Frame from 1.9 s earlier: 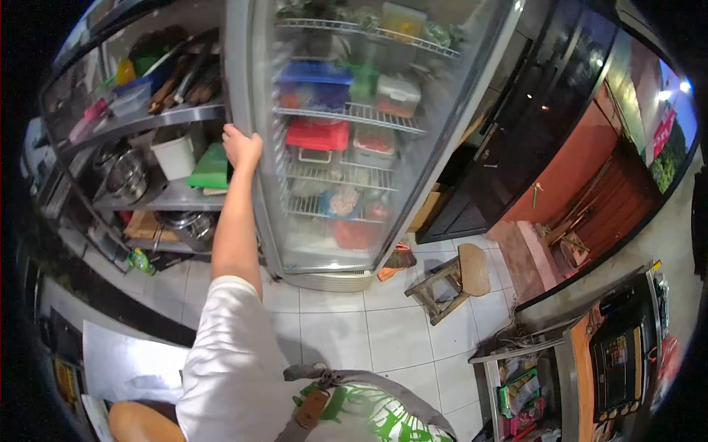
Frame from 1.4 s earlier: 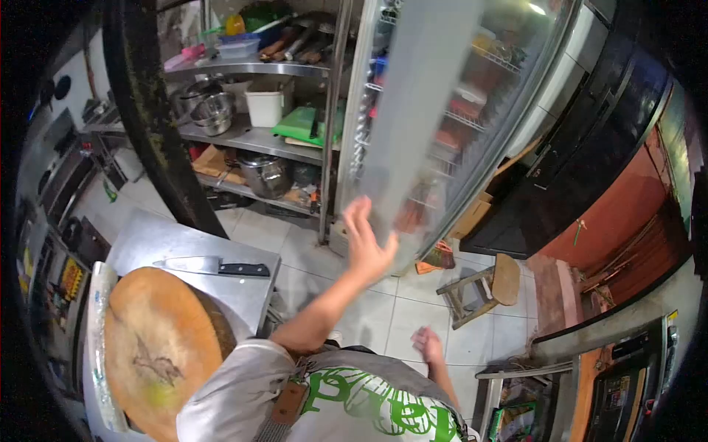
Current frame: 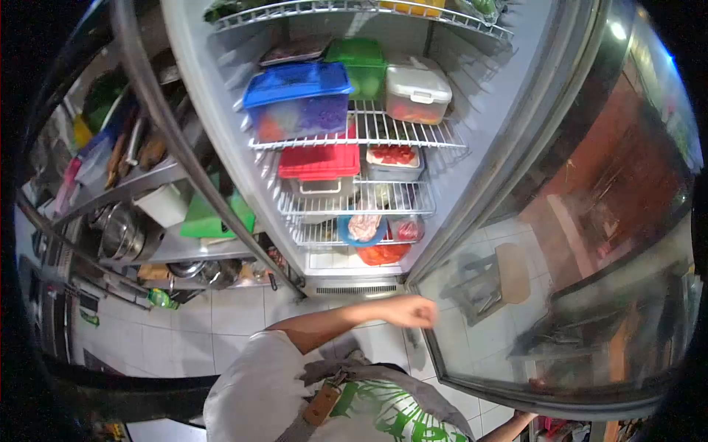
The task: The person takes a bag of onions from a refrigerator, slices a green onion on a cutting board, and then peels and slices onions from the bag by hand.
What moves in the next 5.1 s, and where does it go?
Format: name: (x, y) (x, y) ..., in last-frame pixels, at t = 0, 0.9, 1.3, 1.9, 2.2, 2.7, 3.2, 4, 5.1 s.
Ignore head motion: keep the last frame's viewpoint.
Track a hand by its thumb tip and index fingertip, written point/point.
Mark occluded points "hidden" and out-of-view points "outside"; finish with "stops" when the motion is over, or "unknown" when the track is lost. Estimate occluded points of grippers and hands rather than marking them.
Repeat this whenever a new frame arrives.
glass refrigerator door: (559, 271) (555, 260) (559, 264) (564, 255) (567, 254) (564, 242) (569, 242) (616, 326) outside
clear bag of onions: hidden hidden (368, 206) (366, 203) (369, 205) (362, 208) (344, 245) outside hidden
left hand: (429, 320)/(432, 315) (357, 202)/(353, 191) (356, 202)/(352, 192) (354, 203)/(350, 193) (352, 203)/(349, 194) (349, 212)/(343, 204) (332, 253)/(324, 252) outside unknown
right hand: (545, 392)/(545, 378) (561, 356)/(558, 348) (561, 354)/(558, 346) (559, 353)/(555, 346) (559, 354)/(554, 347) (556, 357)/(551, 350) (550, 368)/(544, 359) (500, 404)/(488, 391) unknown

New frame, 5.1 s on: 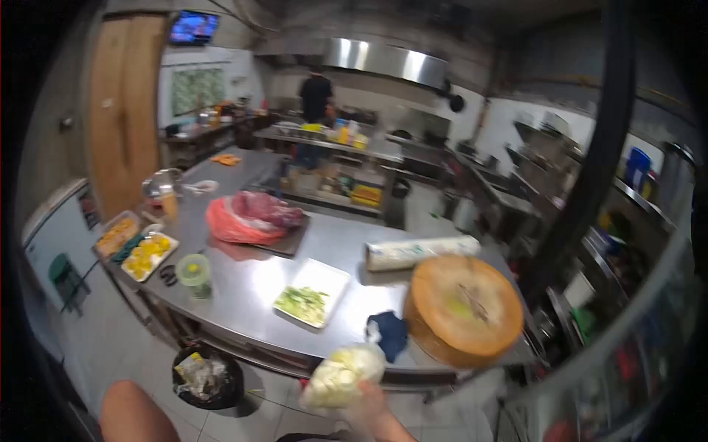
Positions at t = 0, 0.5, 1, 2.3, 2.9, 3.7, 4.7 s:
clear bag of onions: hidden (346, 319) (352, 308) (367, 291) stops
green onion stalk: (252, 391) (252, 391) (252, 391) hidden hidden hidden (270, 386)

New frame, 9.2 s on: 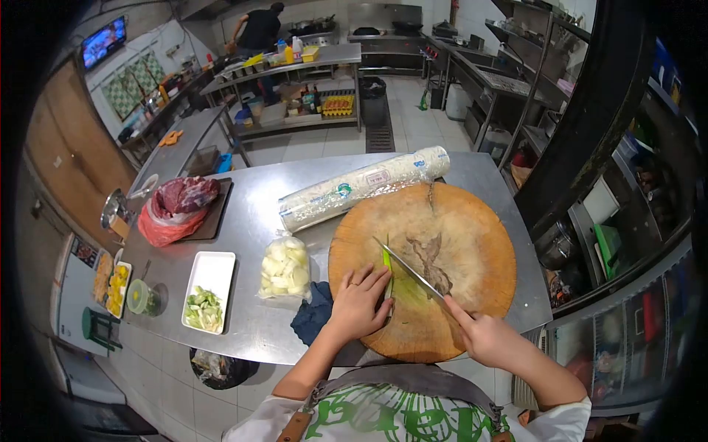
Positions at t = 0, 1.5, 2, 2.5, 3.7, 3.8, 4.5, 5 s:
green onion stalk: (388, 271) (389, 277) (390, 288) (388, 294) (385, 261) (385, 261) (386, 266) (392, 274)
black-handled chef's knife: (421, 281) (384, 257) (384, 269) (375, 248) (367, 278) (366, 277) (447, 249) (478, 255)
left hand: (391, 298)/(387, 269) (390, 300)/(387, 286) (393, 301)/(388, 290) (390, 307)/(386, 299) (391, 308)/(385, 306) (391, 308)/(385, 307) (392, 278)/(384, 251) (402, 283)/(407, 251)
right hand: (463, 331)/(452, 295) (424, 309)/(413, 273) (419, 316)/(411, 277) (400, 284)/(398, 247) (414, 325)/(399, 289) (416, 327)/(400, 290) (458, 284)/(462, 250) (490, 280)/(483, 260)

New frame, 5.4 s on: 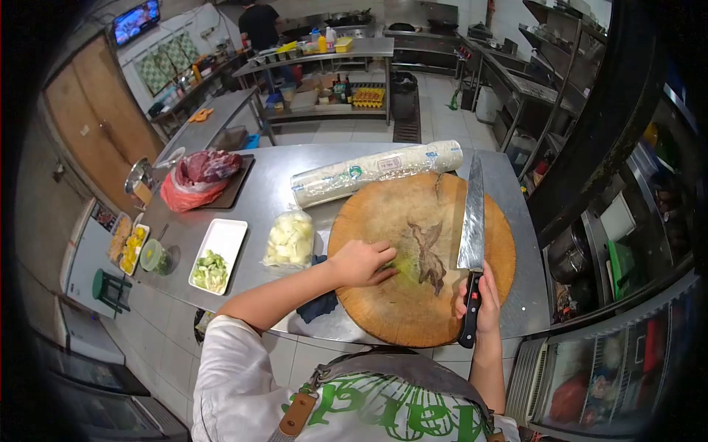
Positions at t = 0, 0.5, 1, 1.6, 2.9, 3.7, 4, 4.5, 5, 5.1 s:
clear bag of onions: (290, 240) (290, 240) (290, 240) (290, 240) (290, 240) (290, 240) (290, 240) (288, 240) (280, 252) (274, 259)
green onion stalk: (387, 264) (288, 264) (222, 261) (219, 256) hidden hidden hidden hidden hidden hidden
black-handled chef's knife: (471, 245) (480, 255) (497, 243) (528, 248) (504, 254) (427, 248) (433, 272) stops
left hand: (393, 275)/(388, 256) (383, 260)/(378, 252) (219, 243)/(220, 249) (226, 258)/(221, 250) (74, 377)/(91, 393) (128, 303)/(133, 274) (210, 291)/(219, 268) (245, 307)/(258, 284) (246, 285)/(249, 263) (249, 263)/(250, 245)
right hand: (484, 273)/(478, 253) (484, 277)/(486, 256) (483, 270)/(499, 255) (513, 271)/(520, 261) (489, 267)/(498, 260) (402, 284)/(435, 253) (345, 249)/(381, 225) (278, 262)/(293, 229) (280, 274)/(285, 247) (274, 285)/(278, 260)

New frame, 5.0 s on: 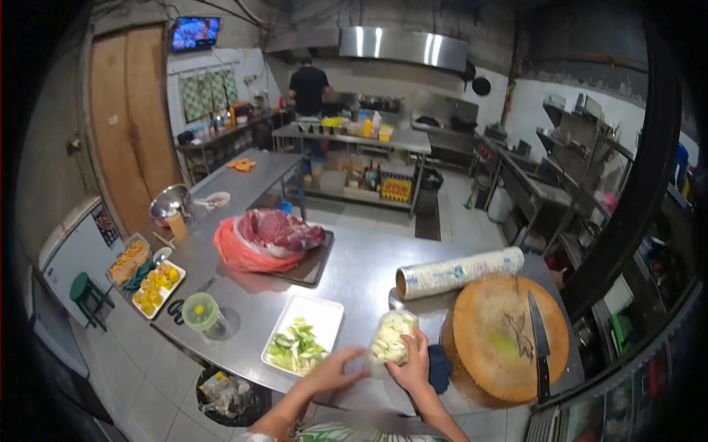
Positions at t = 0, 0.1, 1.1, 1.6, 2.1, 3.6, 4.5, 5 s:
clear bag of onions: (392, 338) (389, 345) (390, 385) (391, 389) (391, 389) (390, 387) (391, 398) (386, 388)
left hand: (366, 370)/(363, 348) (366, 349)/(360, 330) (396, 370)/(405, 359) (391, 370)/(389, 364) (392, 372)/(387, 368) (389, 384)/(386, 385) (390, 381)/(386, 384) (388, 368)/(387, 374)
right hand: (389, 359)/(403, 334) (386, 370)/(400, 346) (401, 368)/(407, 362) (396, 374)/(405, 361) (397, 374)/(405, 363) (386, 388)/(395, 382) (393, 384)/(396, 375) (392, 379)/(398, 370)

